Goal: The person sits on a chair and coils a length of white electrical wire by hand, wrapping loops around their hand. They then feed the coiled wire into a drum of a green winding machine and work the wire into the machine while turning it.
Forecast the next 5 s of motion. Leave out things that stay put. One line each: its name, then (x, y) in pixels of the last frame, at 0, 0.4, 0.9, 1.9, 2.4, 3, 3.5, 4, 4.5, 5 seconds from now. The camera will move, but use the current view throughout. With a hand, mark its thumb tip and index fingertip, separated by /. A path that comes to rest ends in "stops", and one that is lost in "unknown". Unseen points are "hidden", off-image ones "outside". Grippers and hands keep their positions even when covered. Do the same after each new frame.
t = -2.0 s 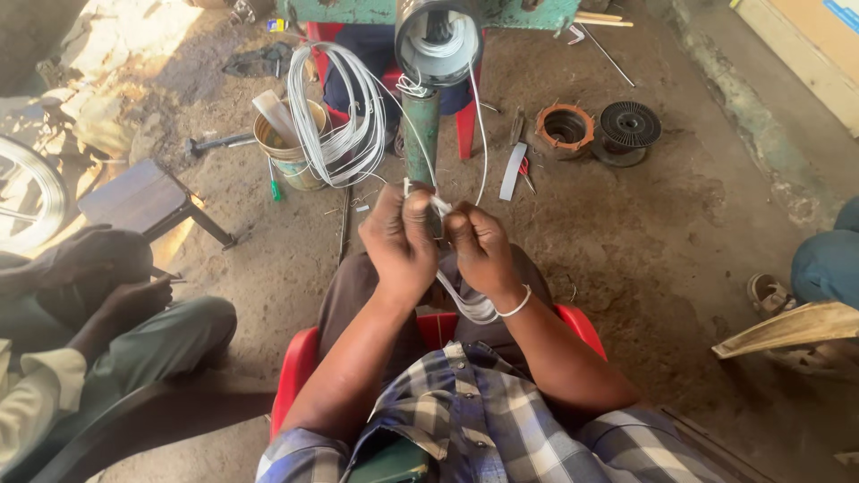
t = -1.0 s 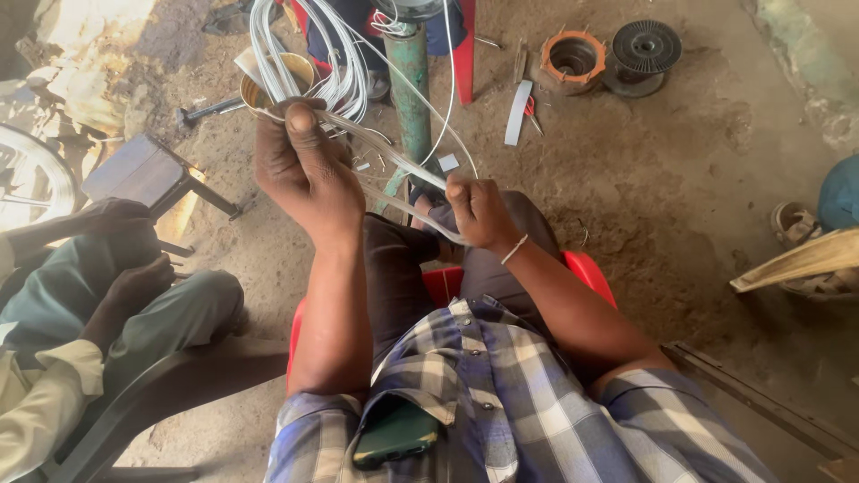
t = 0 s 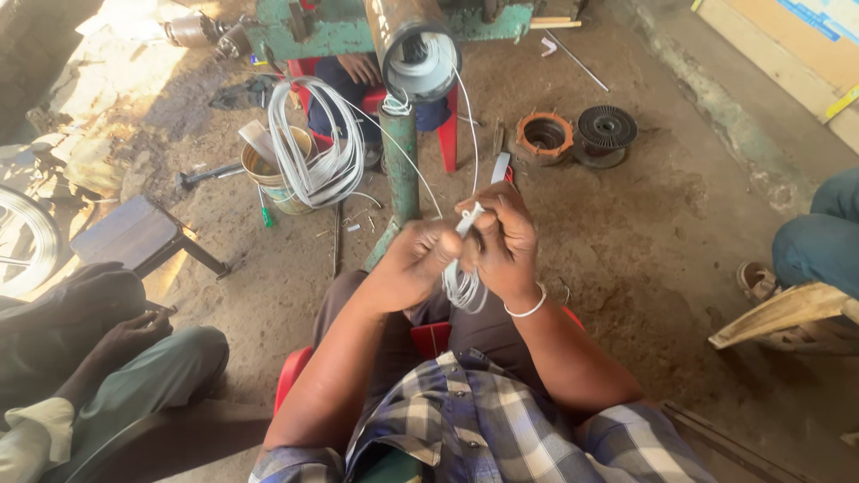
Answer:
coil of white wire: (463, 262) (475, 257) (505, 253) (499, 262) (497, 266) (500, 268) (498, 262) (477, 262) (473, 255) (475, 263)
left hand: (459, 237)/(469, 256) (469, 241)/(489, 264) (382, 62)/(382, 21) (433, 108)/(442, 87) (451, 34)/(450, 45) (431, 39)/(429, 42) (499, 219)/(492, 198) (475, 252)/(489, 267) (480, 220)/(495, 224) (472, 230)/(484, 238)
right hand: (492, 219)/(470, 213) (512, 229)/(487, 229) (553, 225)/(530, 227) (540, 235)/(516, 232) (535, 240)/(513, 235) (533, 248)/(509, 241) (533, 218)/(529, 204) (519, 229)/(508, 220) (514, 224)/(499, 229) (515, 230)/(506, 218)

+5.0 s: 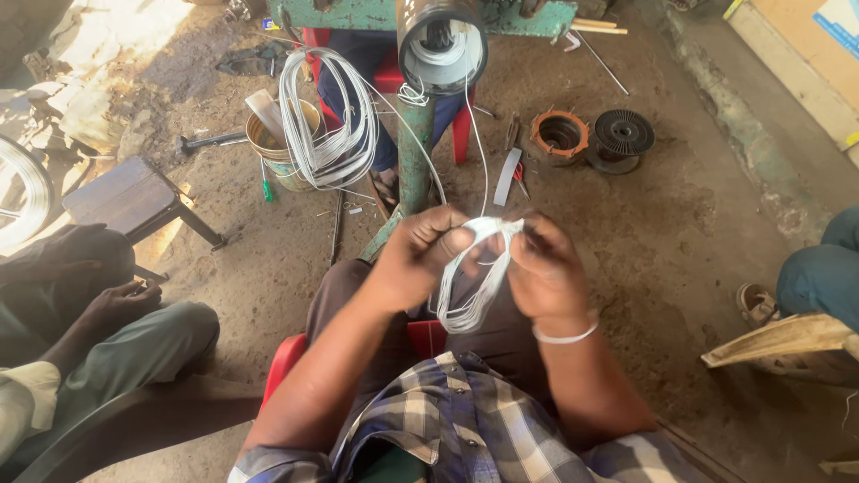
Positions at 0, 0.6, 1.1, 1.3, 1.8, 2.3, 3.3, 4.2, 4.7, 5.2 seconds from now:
coil of white wire: (475, 271) (488, 243) (453, 234) (438, 228) (441, 203) (468, 214) (468, 260) (466, 252) (489, 234) (474, 241)
left hand: (475, 237)/(486, 245) (484, 242)/(493, 265) (419, 204)/(441, 213) (365, 189)/(393, 200) (390, 152)/(414, 162) (461, 210)/(475, 221) (476, 235)/(482, 233) (466, 227)/(488, 231) (475, 227)/(505, 241) (469, 222)/(495, 234)
right hand: (520, 239)/(511, 225) (522, 253)/(496, 260) (481, 238)/(475, 259) (471, 244)/(473, 267) (497, 243)/(487, 226) (496, 213)/(499, 203) (511, 244)/(506, 235) (520, 225)/(514, 215) (524, 227)/(506, 223) (512, 220)/(508, 207)

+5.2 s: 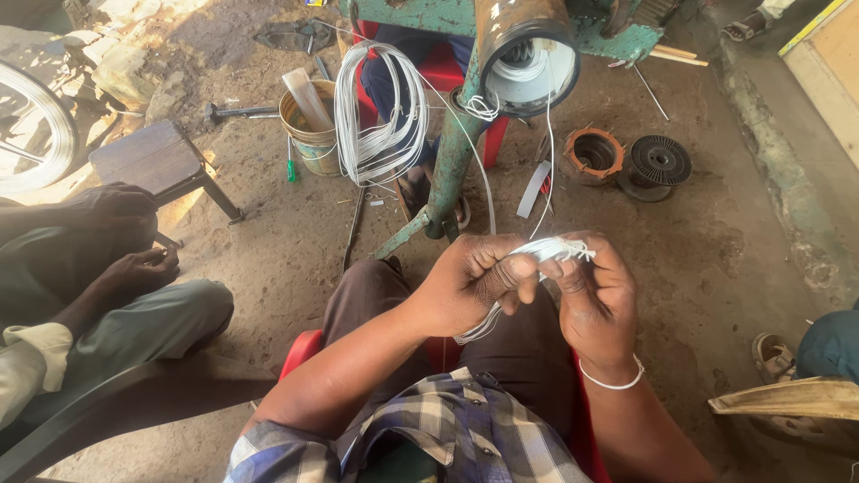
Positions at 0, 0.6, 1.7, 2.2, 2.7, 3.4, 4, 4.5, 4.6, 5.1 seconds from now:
coil of white wire: (523, 279) (498, 314) (513, 287) (507, 294) (523, 281) (533, 246) (551, 290) (528, 252) (525, 245) (527, 226)
left hand: (526, 263)/(548, 276) (514, 292)/(544, 320) (520, 248)/(519, 250) (528, 262)/(536, 265) (532, 230)/(547, 236) (512, 107)/(524, 105) (471, 197)/(522, 139) (509, 165)/(510, 124) (503, 152)/(507, 115) (480, 123)/(488, 97)
right hand: (565, 262)/(560, 246) (552, 303)/(542, 297) (559, 272)/(544, 267) (560, 272)/(547, 267) (559, 248)/(539, 242) (534, 210)/(559, 159) (550, 224)/(555, 178) (543, 179)/(555, 130) (542, 165)/(554, 116) (535, 136)/(546, 92)

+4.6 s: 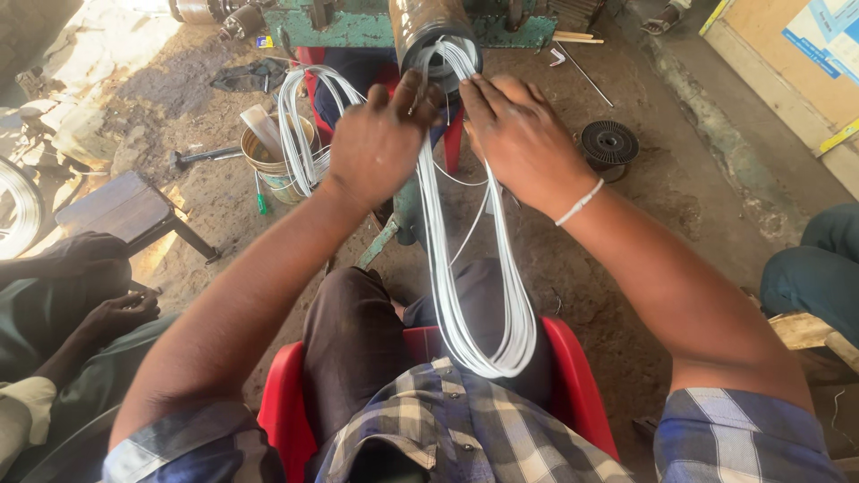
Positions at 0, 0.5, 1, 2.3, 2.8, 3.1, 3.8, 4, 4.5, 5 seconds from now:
coil of white wire: (470, 212) (471, 195) (481, 197) (462, 204) (459, 209) (467, 204) (477, 202) (481, 193) (455, 198) (451, 188)
left hand: (434, 124)/(431, 88) (410, 103)/(414, 77) (423, 95)/(418, 78) (418, 128)/(410, 100) (412, 124)/(400, 111) (422, 122)/(408, 105) (420, 128)/(409, 122) (419, 126)/(412, 121) (409, 120)/(402, 104) (396, 112)/(395, 92)
right hand: (471, 130)/(472, 81) (462, 105)/(464, 62) (483, 94)/(475, 74) (473, 110)/(457, 70) (474, 105)/(465, 77) (484, 111)/(475, 77) (484, 116)/(473, 86) (488, 99)/(486, 82) (467, 107)/(462, 87) (468, 120)/(474, 96)

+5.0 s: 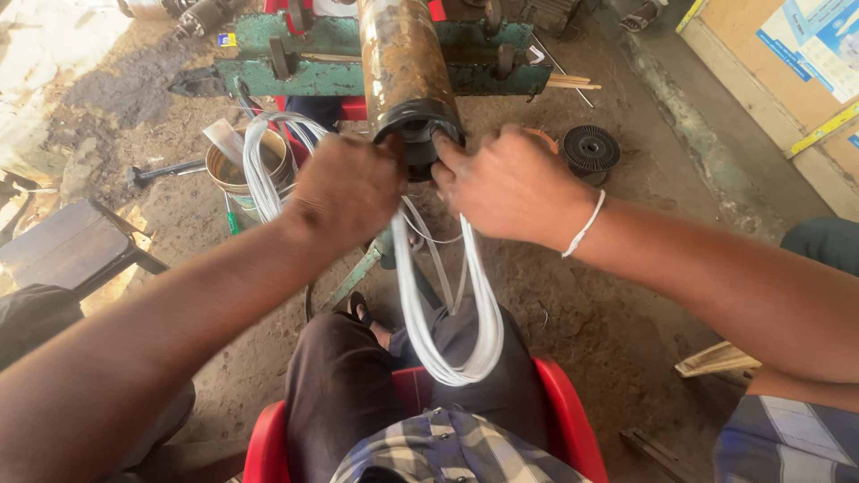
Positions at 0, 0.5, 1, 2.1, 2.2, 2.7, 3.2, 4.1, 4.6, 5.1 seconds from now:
coil of white wire: (440, 262) (442, 251) (451, 252) (441, 213) (442, 214) (448, 214) (445, 198) (441, 180) (442, 159) (422, 149)
left hand: (379, 183)/(377, 159) (384, 187)/(392, 152) (403, 212)/(417, 164) (391, 178)/(403, 133) (390, 182)/(400, 139) (382, 220)/(411, 162) (389, 187)/(398, 153) (389, 192)/(402, 151) (396, 175)/(407, 135) (367, 204)/(374, 159)
right hand: (455, 193)/(461, 166) (450, 169)/(456, 148) (469, 189)/(457, 154) (463, 159)/(459, 139) (464, 162)/(456, 140) (471, 253)/(465, 172) (468, 168)/(456, 145) (484, 177)/(474, 149) (478, 161)/(473, 141) (414, 182)/(432, 156)

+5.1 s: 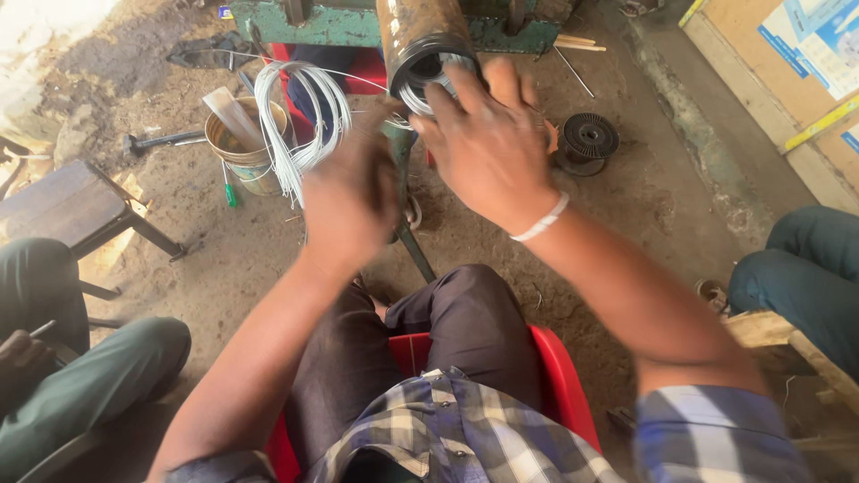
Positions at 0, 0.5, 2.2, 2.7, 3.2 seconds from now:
coil of white wire: (429, 94) (444, 71) hidden hidden (410, 78)
rusty cylindrical motor housing: (423, 34) (430, 37) hidden hidden (408, 49)
left hand: (374, 145)/(383, 99) (383, 31)/(428, 59) (451, 103)/(441, 82) (460, 85)/(455, 93) (434, 144)/(439, 114)
right hand: (420, 127)/(439, 102) (404, 112)/(409, 93) unknown

